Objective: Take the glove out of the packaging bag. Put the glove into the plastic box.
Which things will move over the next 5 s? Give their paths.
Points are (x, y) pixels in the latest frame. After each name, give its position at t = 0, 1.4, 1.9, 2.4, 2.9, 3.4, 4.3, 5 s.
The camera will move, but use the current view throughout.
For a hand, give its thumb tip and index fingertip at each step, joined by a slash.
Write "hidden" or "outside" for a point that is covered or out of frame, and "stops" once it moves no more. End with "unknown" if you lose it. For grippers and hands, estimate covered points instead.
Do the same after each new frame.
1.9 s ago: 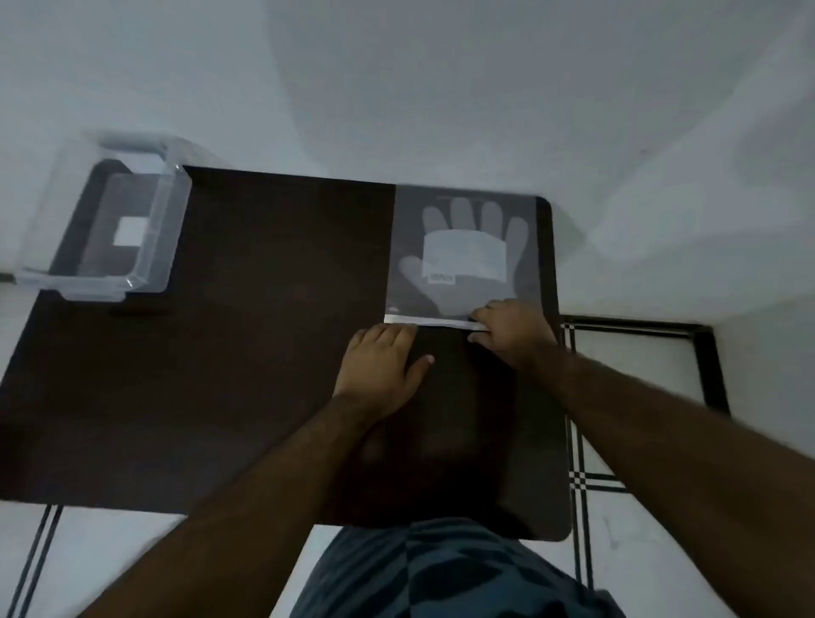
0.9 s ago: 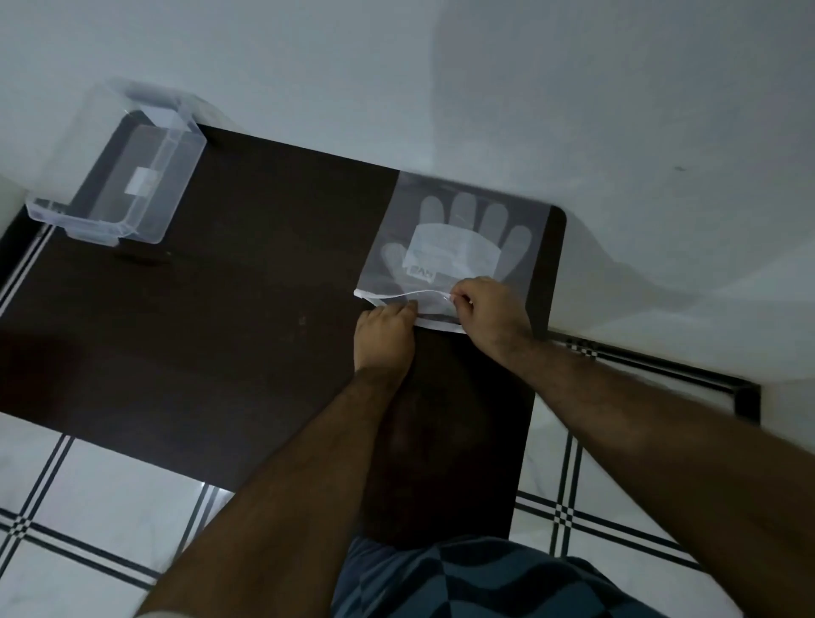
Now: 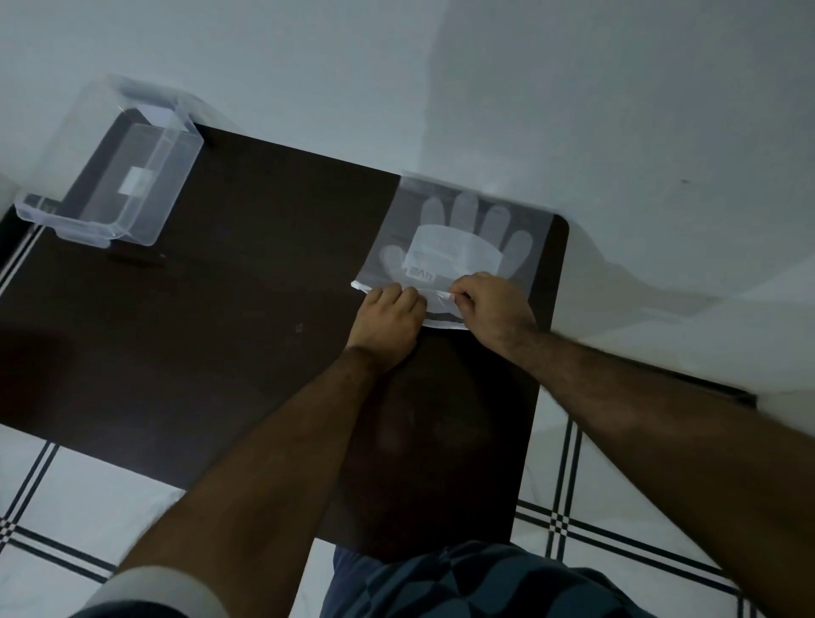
translucent zip packaging bag: (455, 251) (439, 262) stops
clear plastic glove: (455, 257) (409, 381) (382, 425) (354, 435) (359, 441) (345, 464) (341, 457) (341, 458)
left hand: (417, 321)/(417, 306) (367, 454)/(372, 442) (326, 504)/(330, 485) (294, 510)/(305, 501) (241, 531)/(254, 507) (244, 511)/(255, 499) (285, 521)/(291, 498) (281, 521)/(281, 478)
right hand: (456, 293)/(454, 296) (435, 303)/(447, 262) (404, 326)/(414, 289) (355, 441)/(368, 403) (275, 547)/(297, 509) (294, 527)/(286, 506) (297, 517)/(305, 498) (319, 511)/(328, 493)

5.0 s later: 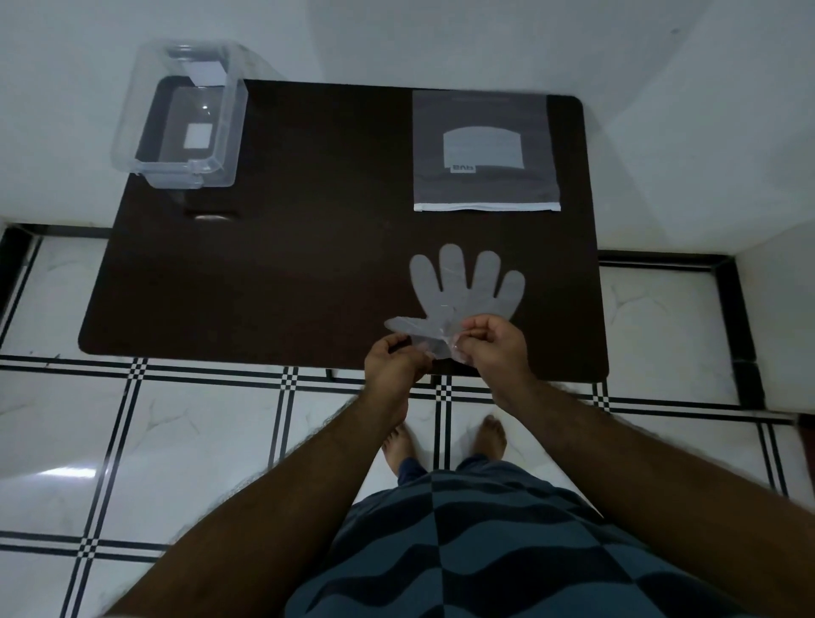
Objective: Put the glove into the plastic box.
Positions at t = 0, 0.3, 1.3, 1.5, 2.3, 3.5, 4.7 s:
clear plastic glove: (458, 310) (457, 312) (472, 303) (473, 305) (482, 290) (540, 228) (549, 26)
clear plastic glove: hidden hidden (448, 337) (438, 334) (439, 312) (471, 318) (461, 290)
left hand: (429, 361)/(412, 340) (411, 342)/(399, 328) (421, 346)/(415, 333) (411, 336)/(404, 331) (447, 348)/(462, 332) (477, 339)/(493, 315) outside
right hand: (459, 344)/(463, 328) (466, 337)/(472, 322) (495, 308)/(505, 292) (496, 311)/(506, 295) (510, 295)/(520, 280) (569, 185)/(585, 160) outside

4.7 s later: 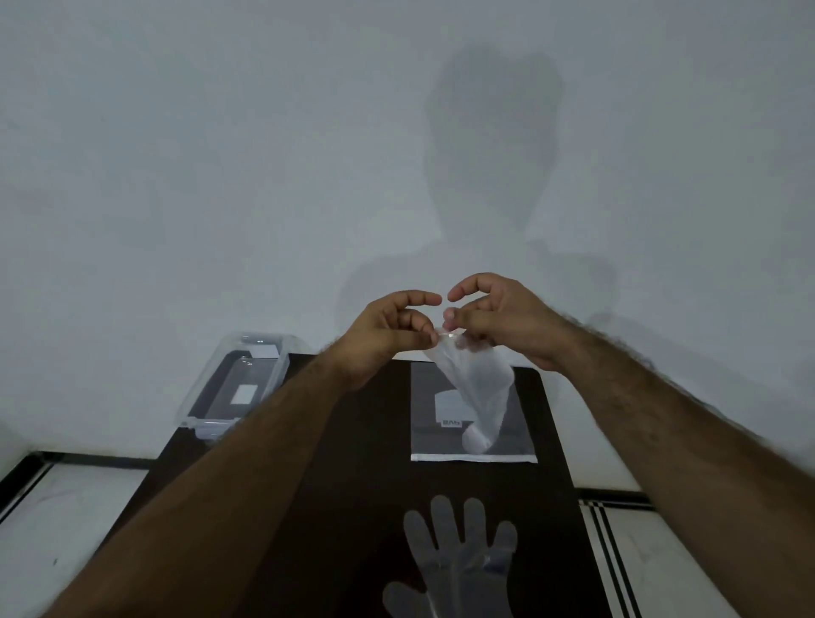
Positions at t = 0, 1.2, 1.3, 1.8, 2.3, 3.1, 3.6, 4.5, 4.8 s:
clear plastic glove: (478, 380) (286, 324) (263, 320) (206, 319) (188, 296) (226, 347) (234, 374) stops
left hand: (434, 342)/(438, 306) (231, 326)/(235, 326) (212, 322)/(216, 320) (179, 308)/(185, 305) (164, 275)/(172, 276) (195, 373)/(205, 372) (203, 407)/(215, 406) (209, 400)/(207, 399) (213, 398)/(218, 394)
right hand: (446, 319)/(450, 300) (285, 313)/(287, 288) (271, 317)/(271, 288) (223, 310)/(222, 303) (211, 293)/(213, 286) (241, 384)/(243, 381) (249, 414)/(251, 408) (243, 416)/(249, 413) (248, 406)/(251, 397)

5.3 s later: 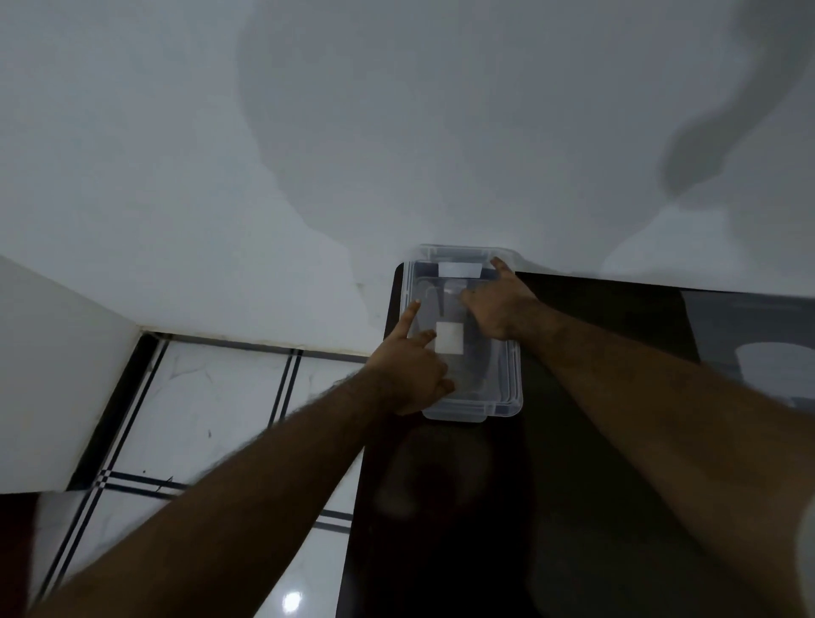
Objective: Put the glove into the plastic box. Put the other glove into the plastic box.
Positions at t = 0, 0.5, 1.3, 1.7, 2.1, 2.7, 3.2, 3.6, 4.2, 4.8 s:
clear plastic glove: (783, 557) (783, 557) outside (800, 603) outside outside (608, 473) (486, 369) (472, 228) (463, 260)
left hand: (453, 383)/(428, 378) (472, 415)/(444, 382) outside outside outside outside (596, 459)/(585, 466) (438, 313)/(430, 317) (431, 164)/(425, 170) (421, 292)/(418, 292)
right hand: (477, 316)/(468, 299) (510, 363)/(497, 339) outside outside outside outside (692, 453)/(685, 437) (510, 311)/(510, 301) (516, 187)/(513, 182) (485, 294)/(483, 287)

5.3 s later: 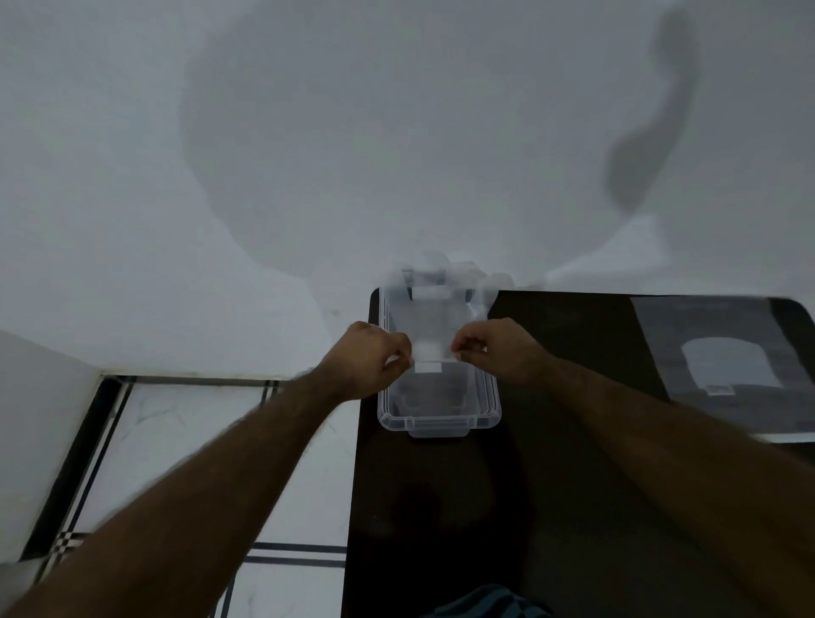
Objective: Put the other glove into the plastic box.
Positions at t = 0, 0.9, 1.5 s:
clear plastic glove: (436, 313) (433, 352) (430, 352)
left hand: (411, 356)/(405, 358) (423, 401)/(411, 397) (442, 428)/(415, 417)
right hand: (459, 355)/(455, 348) (466, 394)/(455, 386) (438, 343)/(427, 319)

